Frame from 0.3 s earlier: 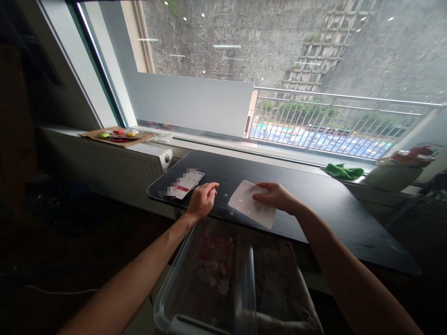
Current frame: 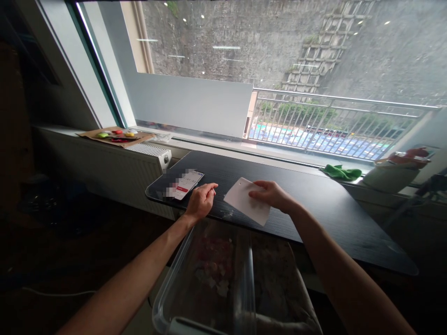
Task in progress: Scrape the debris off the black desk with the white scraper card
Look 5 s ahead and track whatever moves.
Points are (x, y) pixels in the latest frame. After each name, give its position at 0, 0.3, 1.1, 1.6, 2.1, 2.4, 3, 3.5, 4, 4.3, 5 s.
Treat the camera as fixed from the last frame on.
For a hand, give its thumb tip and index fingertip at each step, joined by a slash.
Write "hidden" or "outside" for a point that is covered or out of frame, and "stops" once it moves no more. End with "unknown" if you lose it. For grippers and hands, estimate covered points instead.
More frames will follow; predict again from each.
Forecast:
white scraper card: (247, 201) (246, 195) (256, 201) (254, 212) (248, 211) (241, 207) (255, 196) (257, 206) stops
left hand: (212, 190)/(219, 187) (212, 190)/(219, 187) (212, 190)/(219, 187) (212, 190)/(219, 187) (212, 190)/(219, 187) (212, 190)/(219, 187) (217, 190)/(219, 188) (226, 189)/(227, 188) (230, 181)/(231, 182) stops
right hand: (250, 194)/(247, 188) (248, 189)/(246, 185) (254, 197)/(252, 191) (254, 205)/(252, 200) (251, 205)/(245, 200) (246, 206)/(237, 202) (259, 200)/(253, 196) (273, 162)/(269, 160) (266, 161)/(264, 161) (260, 162)/(262, 160) (265, 163)/(264, 164)

